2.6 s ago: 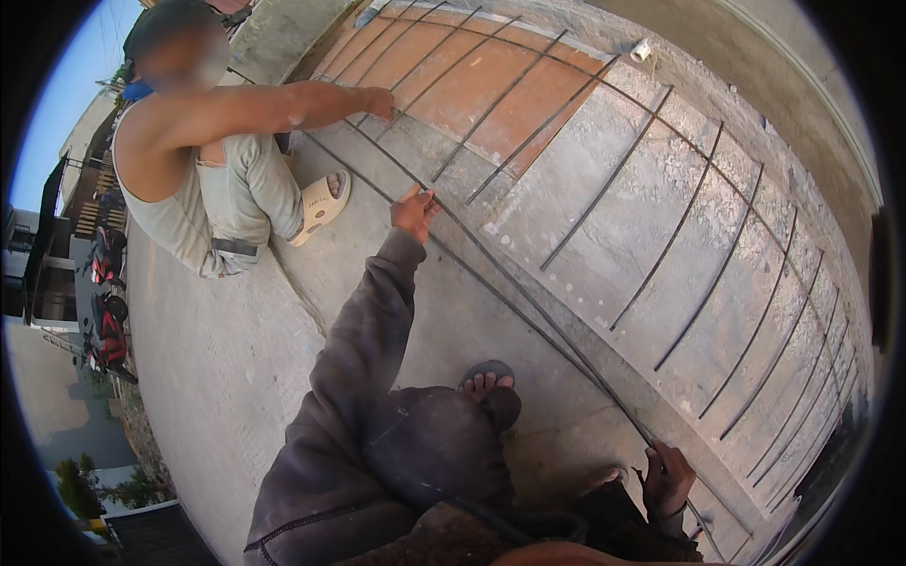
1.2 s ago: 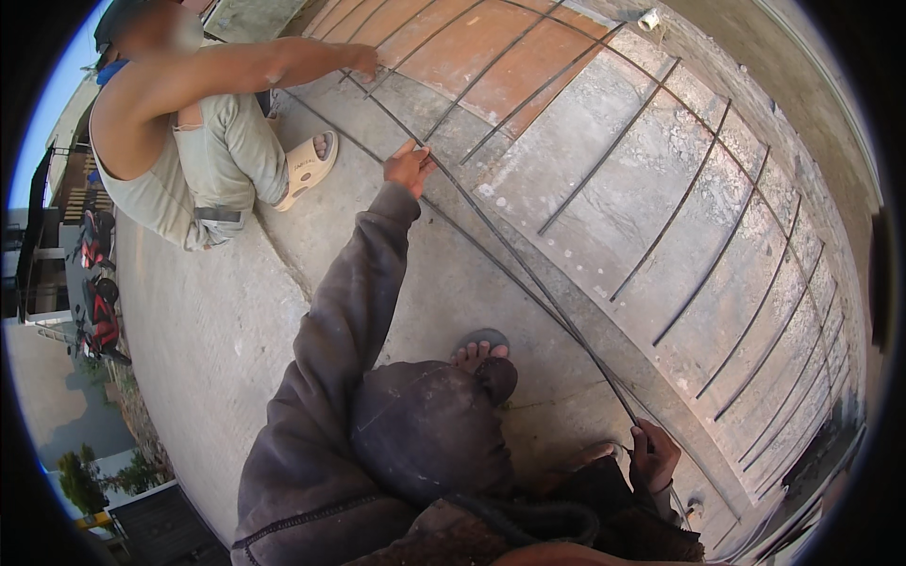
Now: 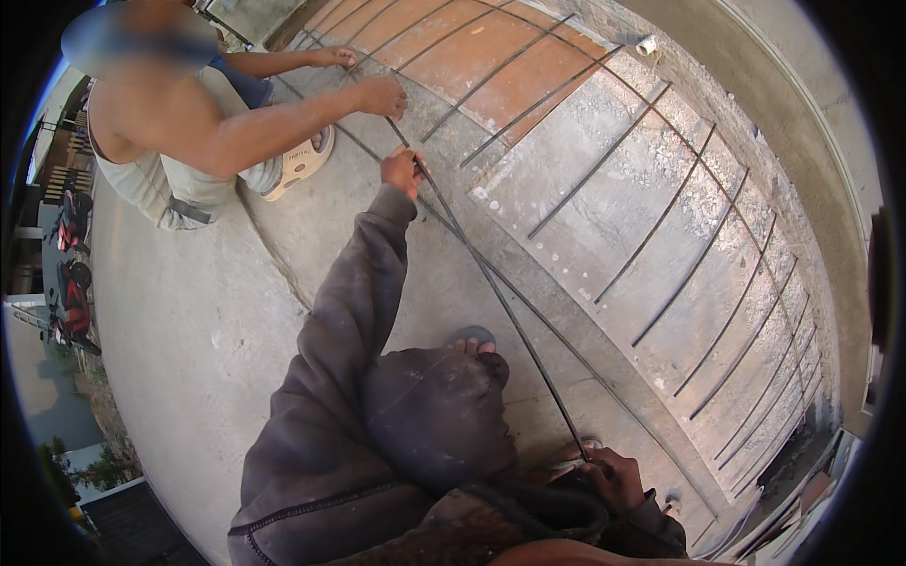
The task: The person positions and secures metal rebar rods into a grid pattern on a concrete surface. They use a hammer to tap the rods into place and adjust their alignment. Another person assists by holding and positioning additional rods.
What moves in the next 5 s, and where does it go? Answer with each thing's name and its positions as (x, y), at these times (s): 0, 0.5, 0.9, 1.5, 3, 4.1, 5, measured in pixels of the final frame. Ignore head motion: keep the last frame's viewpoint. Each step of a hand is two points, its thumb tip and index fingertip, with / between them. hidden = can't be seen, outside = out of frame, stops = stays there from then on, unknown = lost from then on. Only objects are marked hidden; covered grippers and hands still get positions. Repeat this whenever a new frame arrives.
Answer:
long steel rebar rod: (495, 287) (489, 296) (488, 293) (564, 249) (517, 287) (546, 281) (565, 258)
left hand: (412, 151)/(413, 146) (407, 153)/(409, 146) (406, 150)/(408, 144) (435, 122)/(439, 123) (429, 152)/(431, 154) (453, 158)/(462, 154) (453, 137)/(440, 142)
right hand: (585, 470)/(584, 452) (577, 476)/(578, 456) (579, 480)/(580, 460) (682, 407)/(679, 389) (599, 427)/(595, 413) (632, 420)/(630, 403) (678, 380)/(673, 365)

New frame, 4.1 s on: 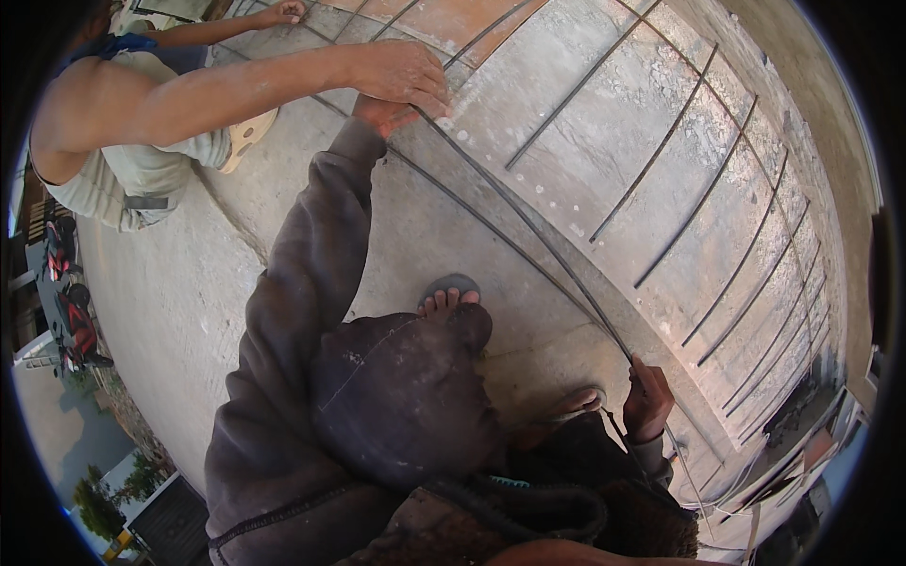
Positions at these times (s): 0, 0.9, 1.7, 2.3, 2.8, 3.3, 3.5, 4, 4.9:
long steel rebar rod: (527, 219) (549, 191) (578, 243) (563, 233) (572, 195) (572, 211) (569, 216) (571, 229) (553, 229)
short steel rebar rod: (583, 79) (583, 79) (583, 79) (583, 79) (583, 79) (583, 79) (583, 79) (587, 119) (570, 114)
left hand: (403, 90)/(415, 84) (403, 67)/(391, 76) (513, 147)/(490, 137) (524, 147)/(500, 141) (514, 111)/(500, 107) (530, 142)/(509, 132) (530, 140)/(512, 128) (549, 127)/(524, 138) (549, 128)/(534, 141)
right hand: (635, 372)/(633, 354) (684, 328)/(679, 312) (651, 330)/(649, 325) (615, 301)/(612, 288) (630, 284)/(633, 273) (621, 291)/(623, 280) (616, 296)/(619, 285) (606, 307)/(608, 294) (597, 319)/(599, 305)

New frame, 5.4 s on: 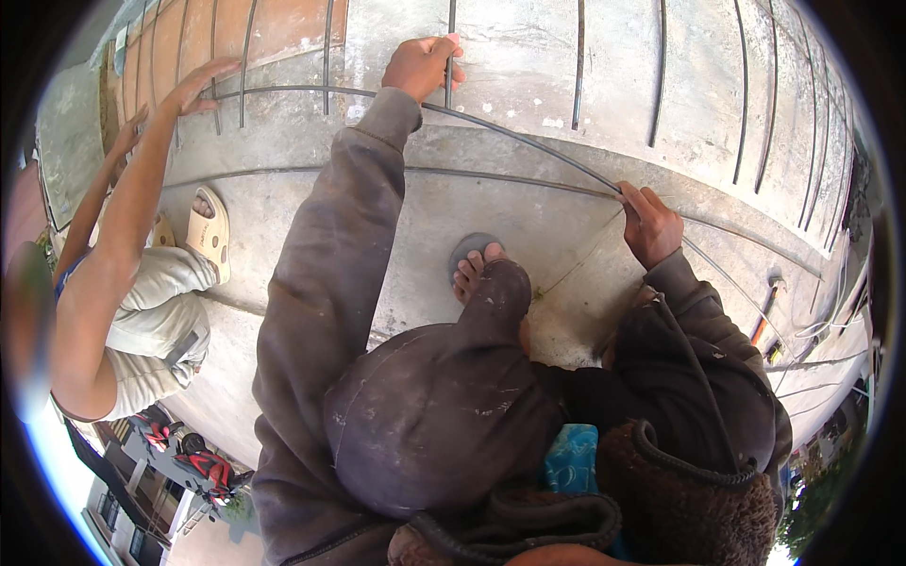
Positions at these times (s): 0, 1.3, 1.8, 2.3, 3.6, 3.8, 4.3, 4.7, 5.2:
long steel rebar rod: (524, 139) (546, 124) (537, 104) (605, 120) (653, 169) (651, 164) (651, 146) (643, 146) (661, 155)
short steel rebar rod: (452, 17) (443, 20) (435, 12) outside stops
short steel rebar rod: (662, 50) (662, 50) (662, 50) (662, 50) (662, 59) (669, 59) (674, 49) (734, 69) (734, 69)
left hand: (458, 40)/(459, 57) (447, 32)/(445, 58) (438, 33)/(434, 62) (473, 4)/outside (632, 88)/(612, 80) (639, 82)/(620, 73) (643, 91)/(611, 71) (725, 149)/(693, 116) (728, 110)/(716, 75)
right hand: (623, 199)/(618, 184) (642, 173)/(636, 161) (644, 142)/(634, 133) (733, 166)/(740, 155) (725, 201)/(732, 207) (723, 200)/(731, 208) (723, 178)/(730, 186) (720, 186)/(729, 188) (753, 213)/(760, 208)

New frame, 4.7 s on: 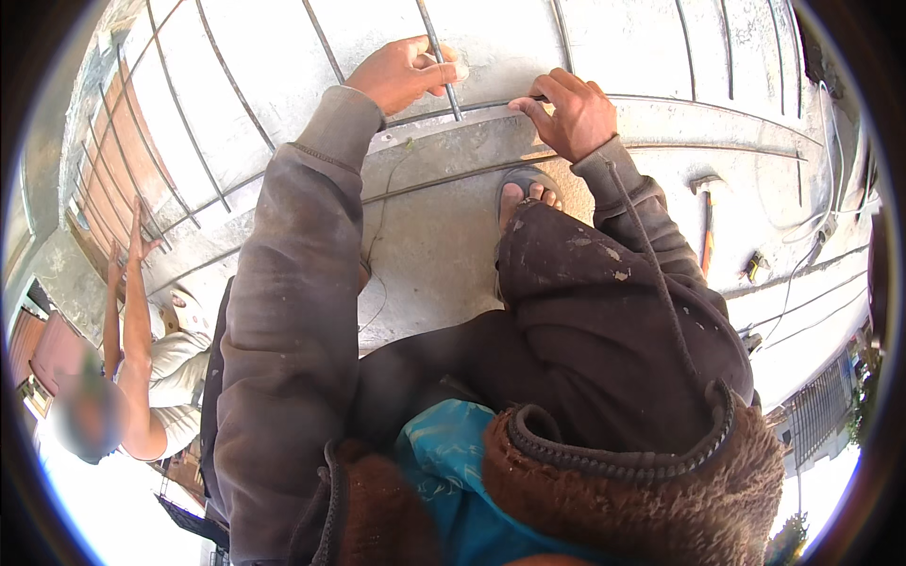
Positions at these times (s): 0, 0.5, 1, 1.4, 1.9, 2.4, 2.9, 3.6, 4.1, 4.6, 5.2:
long steel rebar rod: (403, 120) (413, 122) (447, 122) (434, 115) (458, 97) (456, 98) (449, 101) (445, 105) (438, 107) (448, 107) (448, 106)
short steel rebar rod: (558, 17) (558, 17) (558, 17) (558, 17) (558, 17) (558, 17) (558, 17) (558, 17) (558, 17) (558, 17) outside
left hand: (463, 73)/(431, 56) (442, 25)/outside (514, 15)/outside (509, 25)/outside (553, 54)/(572, 35) (563, 65)/(569, 49) (576, 65)/(576, 50) (558, 94)/(561, 49) (558, 93)/(558, 51) (611, 73)/(575, 47) (544, 99)/(545, 60)
right hand: (519, 107)/(542, 101) (613, 112)/(627, 100) (612, 120)/(644, 127) (612, 98)/(640, 101) (620, 91)/(638, 79) (713, 97)/(730, 103) (702, 107)/(722, 114) (695, 114)/(717, 122) (689, 112)/(710, 120) (704, 112)/(723, 122) (698, 114)/(714, 124)

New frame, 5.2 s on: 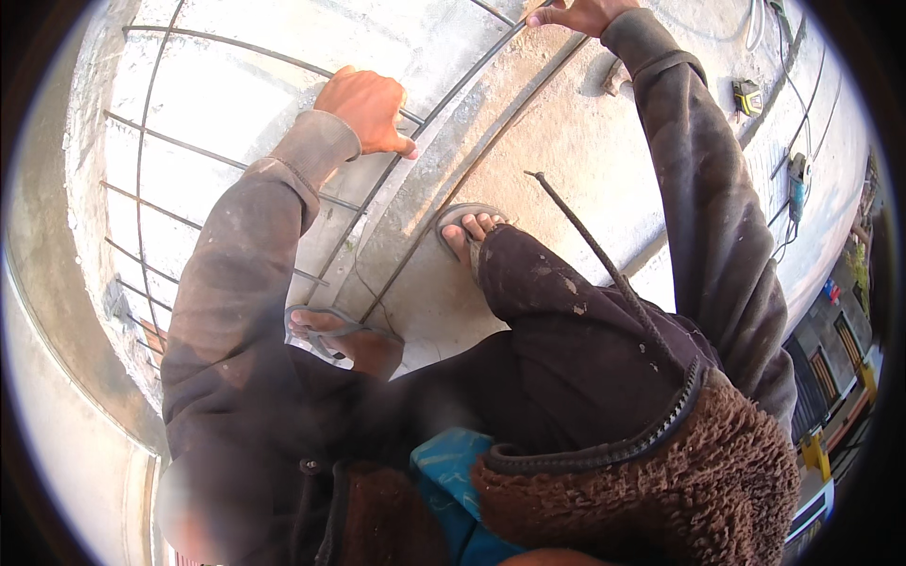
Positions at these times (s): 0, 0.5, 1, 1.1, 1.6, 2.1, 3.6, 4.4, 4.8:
long steel rebar rod: (348, 231) (348, 234) (330, 250) (327, 255) (323, 263) (333, 249) (341, 243) (460, 54) (434, 70)
short steel rebar rod: (276, 55) (277, 57) (276, 66) (288, 67) (298, 69) (269, 65) (246, 53) stops
left hand: (405, 155)/(377, 123) (407, 154)/(386, 118) (404, 150)/(386, 117) (406, 148)/(389, 113) (403, 150)/(384, 117) (404, 145)/(387, 123) (430, 124)/(400, 64) (520, 2)/outside (512, 6)/outside
right hand: (540, 17)/(564, 7) outside/(571, 1) (499, 13)/(548, 5) (501, 9)/(555, 5) outside/(554, 4) outside unknown

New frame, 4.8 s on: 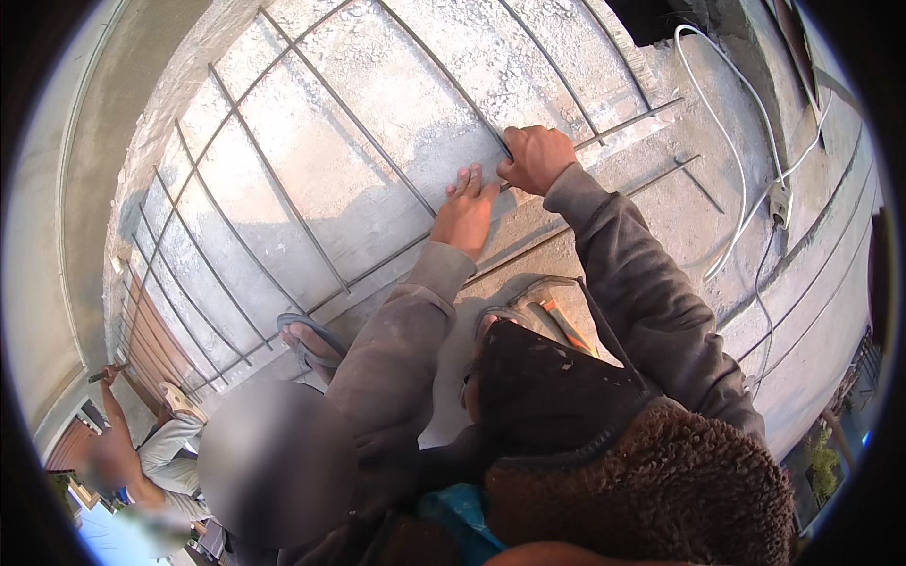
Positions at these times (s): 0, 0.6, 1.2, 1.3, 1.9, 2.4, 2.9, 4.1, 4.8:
long steel rebar rod: (333, 297) (351, 279) (450, 243) stops
short steel rebar rod: (442, 68) (439, 49) (438, 64) (438, 64) (458, 62) (464, 64) (471, 67) (463, 63) (462, 64)
left hand: (478, 205)/(491, 185) (480, 204)/(499, 182) (498, 160)/(503, 137) (502, 154)/(508, 129) (508, 147)/(507, 131) (511, 172)/(503, 135) (520, 193)/(496, 146) stops
right hand: (508, 163)/(517, 149) (516, 146)/(520, 142) (578, 132)/(602, 133) (597, 144)/(625, 148) (597, 140)/(615, 130) (605, 150)/(622, 143) (612, 146)/(619, 137) (604, 132)/(634, 126) (606, 127)/(637, 127)

